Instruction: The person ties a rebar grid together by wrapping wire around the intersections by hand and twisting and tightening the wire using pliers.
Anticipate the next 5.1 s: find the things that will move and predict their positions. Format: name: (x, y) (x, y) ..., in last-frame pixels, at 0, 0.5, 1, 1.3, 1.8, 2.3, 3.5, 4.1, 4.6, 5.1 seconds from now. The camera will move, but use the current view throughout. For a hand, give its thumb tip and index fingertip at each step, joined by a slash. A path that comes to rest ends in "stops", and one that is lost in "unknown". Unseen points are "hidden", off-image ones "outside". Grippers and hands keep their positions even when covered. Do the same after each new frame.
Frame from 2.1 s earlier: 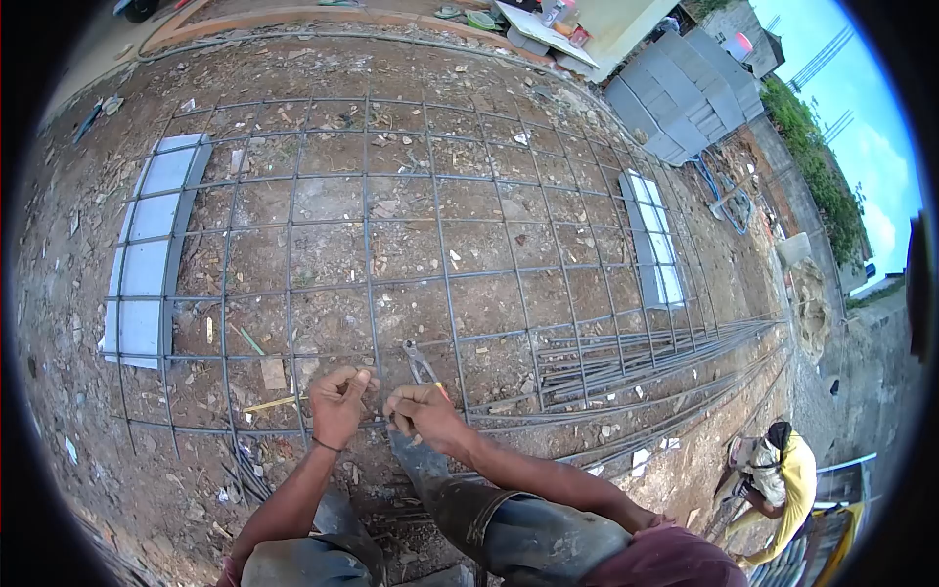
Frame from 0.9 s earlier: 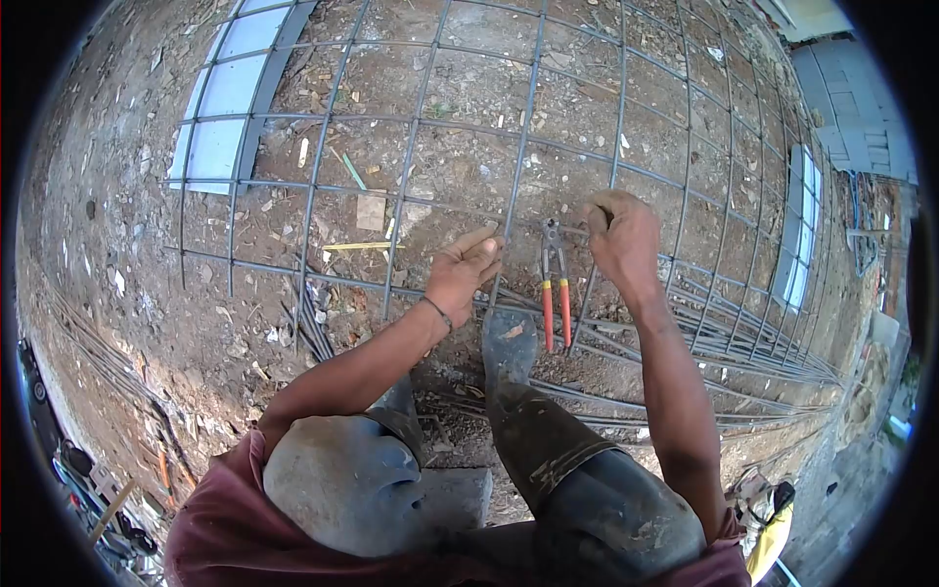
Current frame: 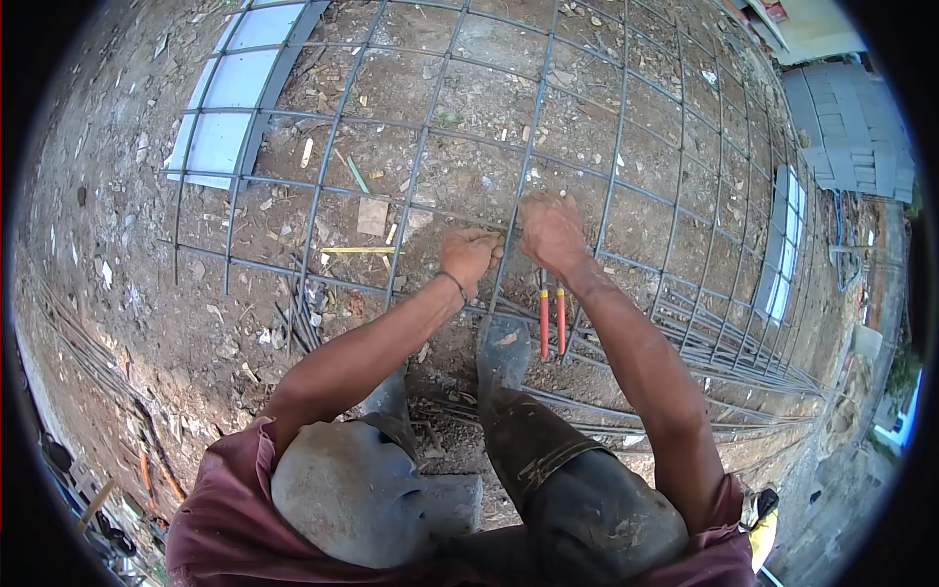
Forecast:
left hand: (495, 235)/(503, 235) (495, 246)/(510, 242) (496, 242)/(503, 236) (507, 223)/(510, 226) (507, 223)/(511, 226) (508, 228)/(511, 226) (491, 236)/(497, 239) (503, 237)/(511, 231) (508, 250)/(505, 237) (513, 239)/(514, 237)
right hand: (523, 225)/(524, 204) (512, 238)/(522, 230) (508, 224)/(524, 223) (522, 218)/(523, 222) (524, 221)/(521, 215) (522, 225)/(523, 223) (531, 217)/(532, 219) (535, 207)/(535, 202) (524, 217)/(524, 213) (529, 213)/(522, 210)

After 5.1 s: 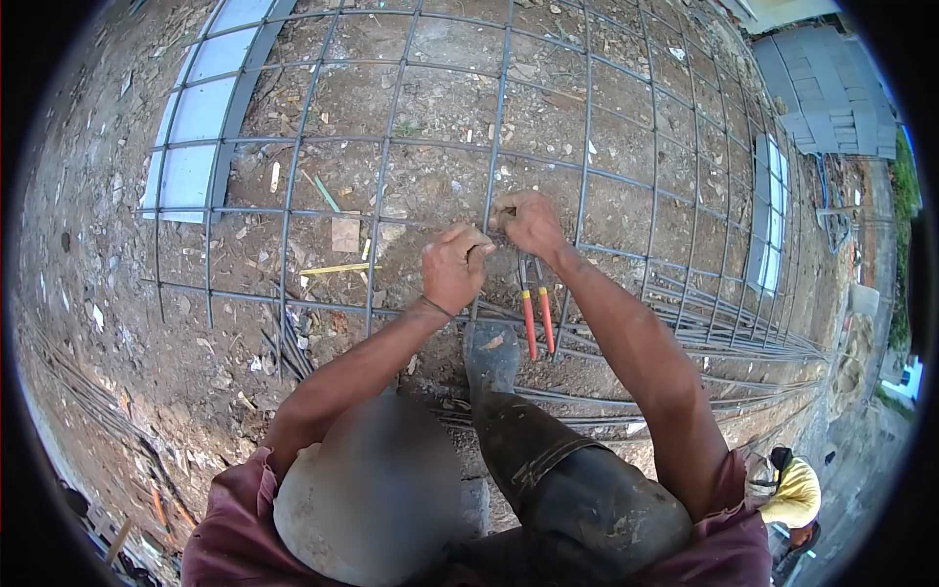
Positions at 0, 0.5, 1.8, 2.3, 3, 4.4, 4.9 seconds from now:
thin tie wire: (491, 230) (489, 223) (482, 228) (484, 230) (480, 217) (471, 232) (473, 232)
left hand: (485, 243)/(486, 241) (486, 213)/(482, 213) (465, 238)/(473, 224) (479, 230)/(479, 229) (478, 214)/(473, 224) (462, 237)/(461, 228) (448, 238)/(465, 228)
right hand: (500, 214)/(493, 211) (500, 228)/(497, 223) (493, 237)/(494, 232) (492, 234)/(496, 227) (470, 235)/(482, 214) (471, 260)/(465, 241) (480, 238)/(475, 226)

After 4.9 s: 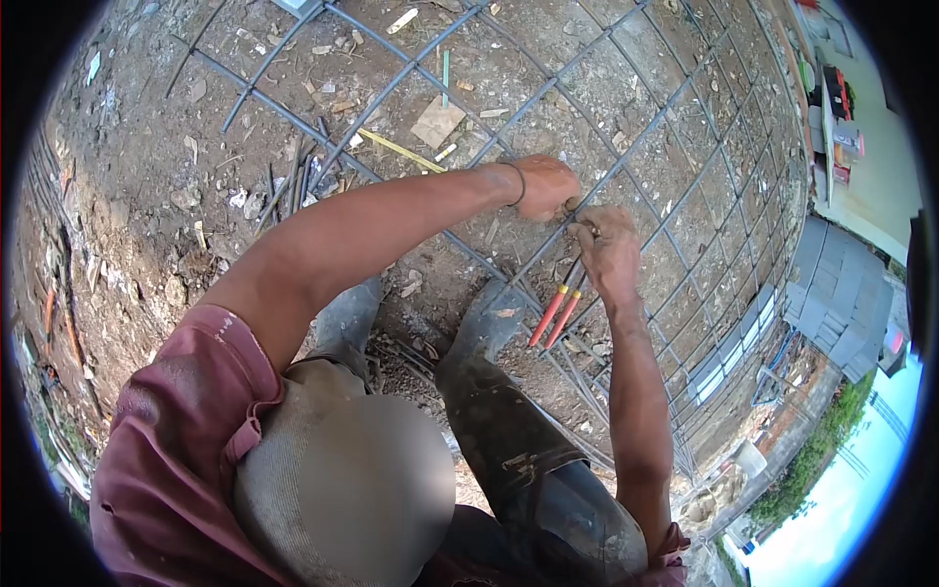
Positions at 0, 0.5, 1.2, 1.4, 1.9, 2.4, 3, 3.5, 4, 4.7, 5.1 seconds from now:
red-handled pliers: (568, 289) (568, 289) (568, 289) (568, 289) (568, 289) (575, 288) (581, 303) (581, 303) (581, 303) (581, 303) (571, 288)
left hand: (544, 202)/(561, 203) (545, 201)/(554, 200) (548, 201)/(562, 206) (550, 204)/(562, 207) (553, 209)/(562, 206) stops
right hand: (580, 225)/(582, 212) (565, 222)/(572, 208) (575, 225)/(580, 211) (576, 221)/(577, 210) (606, 246)/(623, 224) (551, 291)/(602, 274) (592, 231)/(596, 222) (572, 237)/(590, 223) (562, 244)/(580, 221) (593, 285)/(613, 270) (543, 310)/(586, 286)

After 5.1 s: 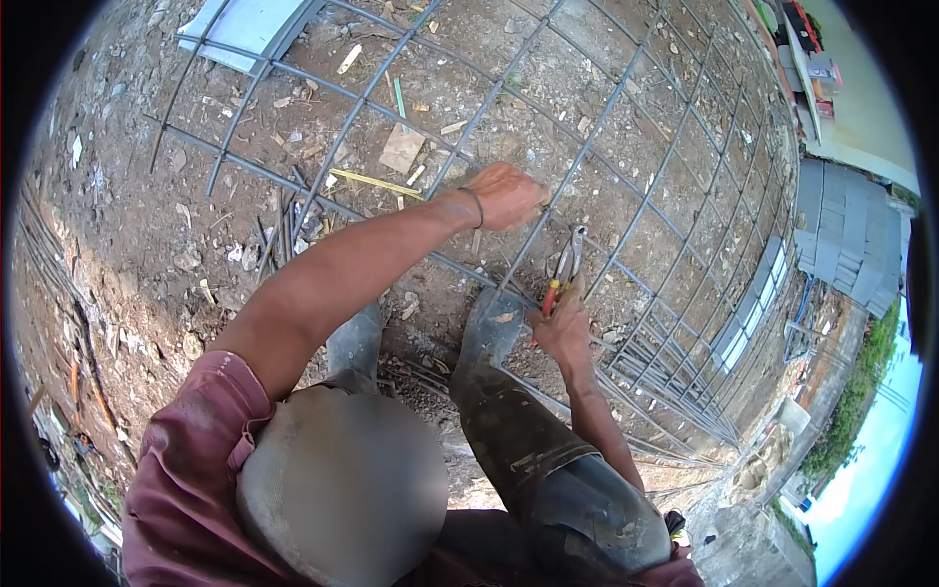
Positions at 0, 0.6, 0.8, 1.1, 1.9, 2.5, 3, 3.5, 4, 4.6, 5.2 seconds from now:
red-handled pliers: (562, 282) (603, 257) (598, 219) (575, 194) (532, 190) (532, 192) (572, 231) (556, 204) (569, 244) (563, 219) (604, 231)
thin tie wire: (547, 205) (547, 211) (542, 210) (538, 210) (523, 214) (524, 212) (528, 214) (527, 211) (522, 212) (523, 210) (538, 207)
left hand: (533, 208)/(532, 196) (518, 205)/(518, 200) (517, 204)/(519, 198) (515, 207)/(516, 198) (518, 207)/(524, 196) (522, 207)/(530, 197) (525, 204)/(525, 199) (526, 204)/(526, 199) (517, 195)/(515, 200) (522, 186)/(546, 180) (520, 190)/(537, 183)
right hand: (539, 308)/(578, 277) (621, 266)/(625, 245) (623, 223)/(617, 187) (610, 199)/(569, 154) (556, 205)/(552, 175) (556, 189)/(573, 186) (572, 252)/(598, 260) (579, 208)/(581, 188) (574, 228)/(592, 268) (577, 220)/(593, 199) (615, 242)/(636, 228)

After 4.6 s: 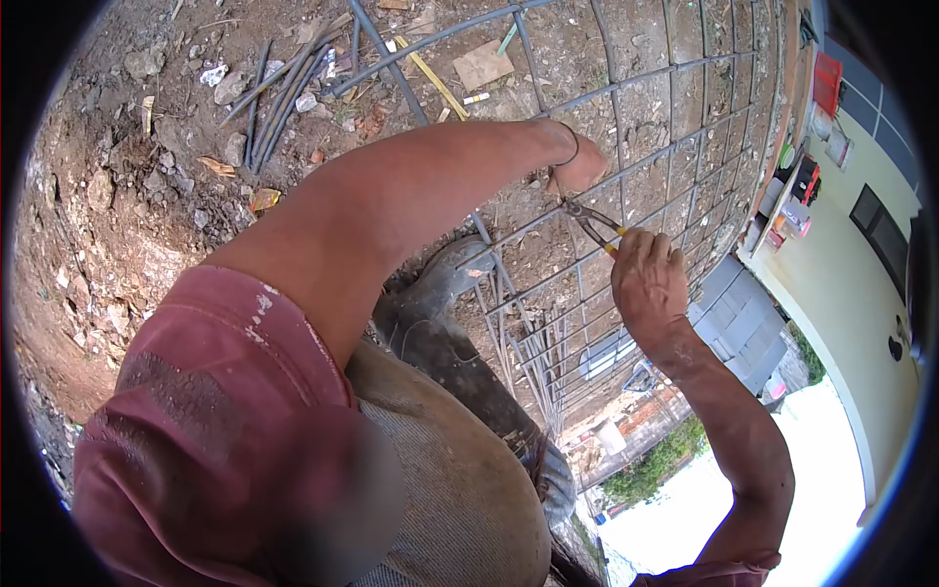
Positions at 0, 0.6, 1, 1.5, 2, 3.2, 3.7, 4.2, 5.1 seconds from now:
red-handled pliers: (618, 242) (616, 255) (603, 263) (595, 267) (596, 267) (511, 329) stops
thin tie wire: (563, 198) (568, 199) (564, 200) (566, 199) (577, 211) (701, 361) (540, 314) (584, 342) (677, 429)
left hand: (568, 174)/(581, 178) (566, 177)/(574, 176) (569, 175)/(591, 175) (566, 181)/(568, 176) (578, 191)/(613, 183) (748, 407)/(731, 405) (487, 303)/(472, 300) (529, 331)/(500, 334) unknown
right hand: (622, 247)/(641, 239) (617, 267)/(635, 265) (596, 294)/(615, 291) (598, 267)/(590, 300) (592, 278)/(593, 294) (637, 363)/(648, 333) (588, 331)/(584, 325) (616, 350)/(615, 346) (556, 376)/(554, 362)

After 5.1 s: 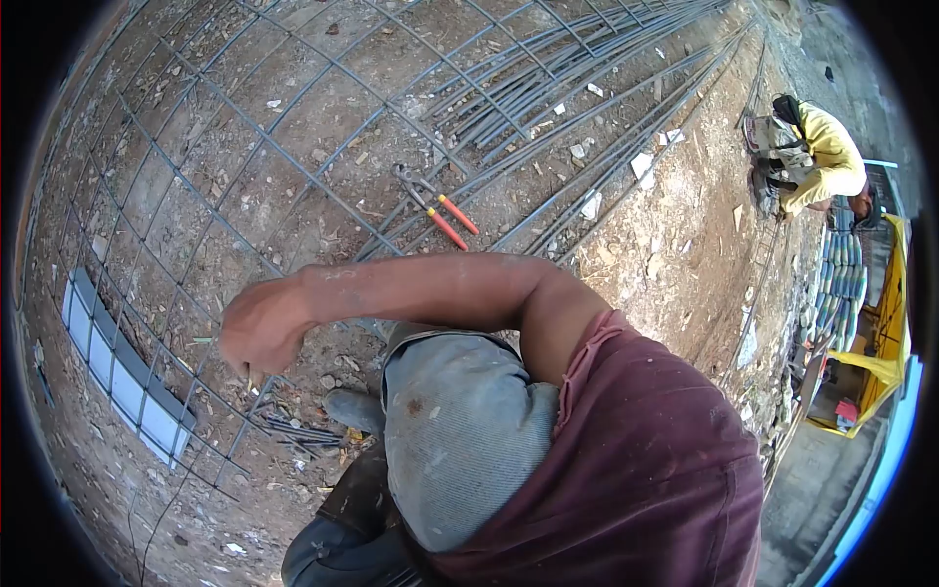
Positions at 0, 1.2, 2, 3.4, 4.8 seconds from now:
thin tie wire: (183, 455) (238, 441) (248, 413) (271, 375) (250, 377)
right hand: (284, 395)/(280, 392) (287, 342)/(273, 346) (310, 405)/(312, 395) (281, 365)/(296, 373) (278, 352)/(282, 350)

